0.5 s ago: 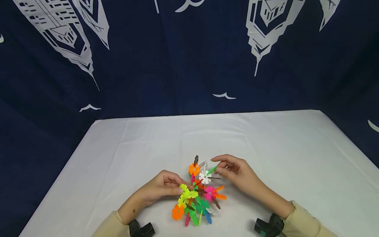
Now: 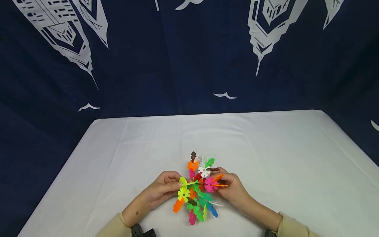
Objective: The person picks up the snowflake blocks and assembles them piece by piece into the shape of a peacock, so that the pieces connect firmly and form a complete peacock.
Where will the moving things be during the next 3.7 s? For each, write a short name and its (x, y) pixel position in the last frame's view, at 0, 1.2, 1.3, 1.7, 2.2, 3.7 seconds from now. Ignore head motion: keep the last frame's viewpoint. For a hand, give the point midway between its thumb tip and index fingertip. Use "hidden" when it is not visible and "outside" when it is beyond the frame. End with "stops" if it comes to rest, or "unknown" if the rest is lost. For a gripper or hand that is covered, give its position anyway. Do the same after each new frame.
colorful snowflake block peacock: (199, 189) (210, 183) (210, 183) (211, 182) (211, 182) (205, 150)
left hand: (187, 185) (191, 178) (192, 179) (191, 179) (191, 177) (192, 149)
right hand: (212, 184) (219, 176) (219, 177) (219, 174) (218, 173) (214, 144)

